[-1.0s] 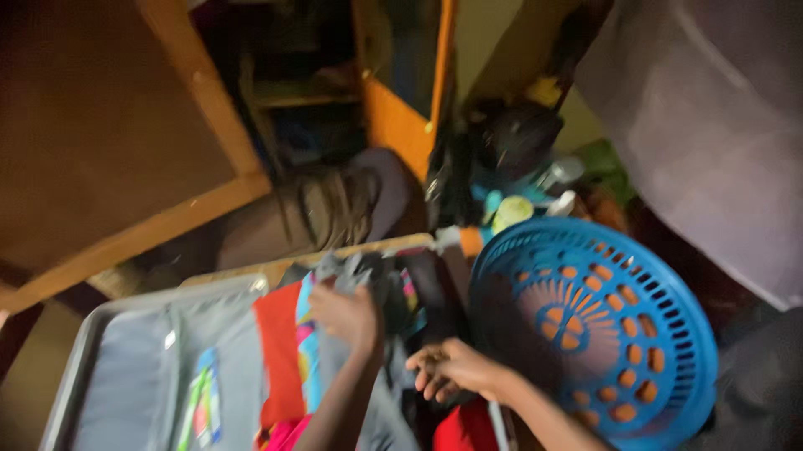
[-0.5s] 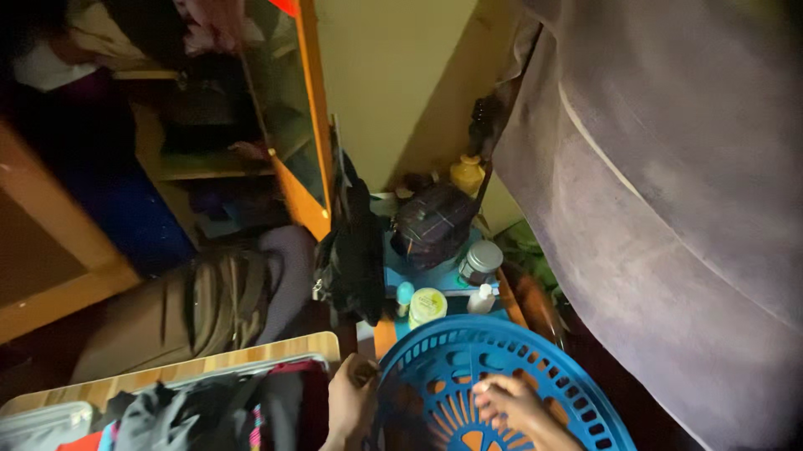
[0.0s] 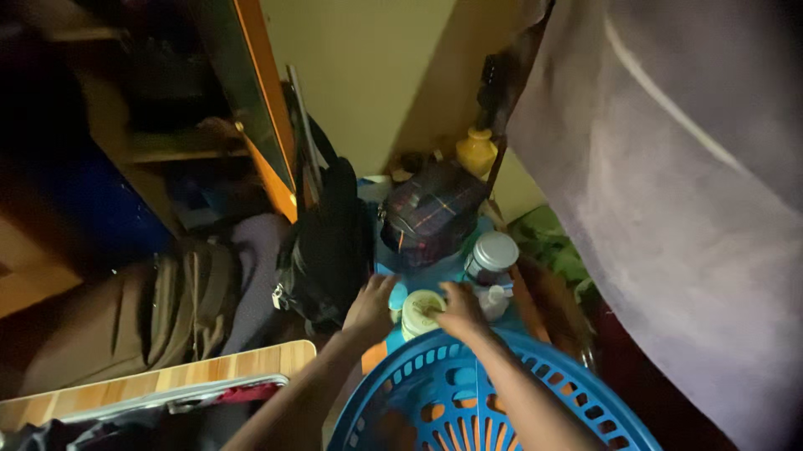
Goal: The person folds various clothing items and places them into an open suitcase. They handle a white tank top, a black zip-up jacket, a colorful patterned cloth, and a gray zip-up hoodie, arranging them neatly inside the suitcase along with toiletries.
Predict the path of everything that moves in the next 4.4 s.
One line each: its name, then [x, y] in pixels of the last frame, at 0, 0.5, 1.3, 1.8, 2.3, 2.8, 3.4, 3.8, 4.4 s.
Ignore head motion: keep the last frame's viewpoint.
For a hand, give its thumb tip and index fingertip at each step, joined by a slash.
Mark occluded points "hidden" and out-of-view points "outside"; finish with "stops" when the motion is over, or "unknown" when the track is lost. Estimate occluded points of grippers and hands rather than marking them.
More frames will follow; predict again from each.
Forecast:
pale green cream jar: [422, 313] [420, 281] outside outside outside outside stops
small teal-capped bottle: [397, 301] [383, 287] outside outside outside hidden hidden hidden hidden
small white bottle: [497, 301] [497, 301] [497, 301] [497, 301] [497, 301] [497, 301] [497, 301] [481, 306] [494, 295]
left hand: [383, 311]/[394, 281] [377, 302]/[388, 281] outside outside outside outside [386, 356]/[385, 332] [465, 290]/[483, 233] [485, 270]/[501, 234]
right hand: [429, 315]/[442, 284] [410, 302]/[431, 256] outside outside outside outside [516, 351]/[516, 333] [464, 317]/[487, 293] [482, 301]/[495, 291]

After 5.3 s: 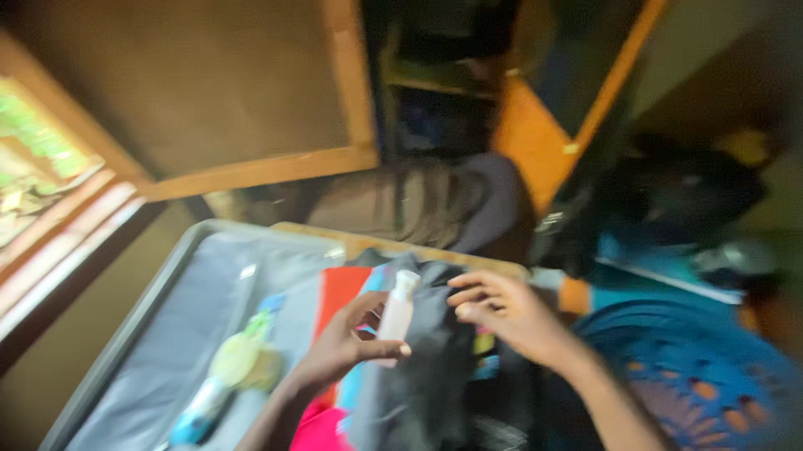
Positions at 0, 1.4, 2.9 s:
small white bottle: [395, 318] [160, 427] [248, 399]
left hand: [404, 351]/[397, 306] outside/[160, 405] [340, 251]/[346, 241]
right hand: [464, 309]/[454, 287] [236, 388]/[240, 379] [354, 261]/[357, 244]

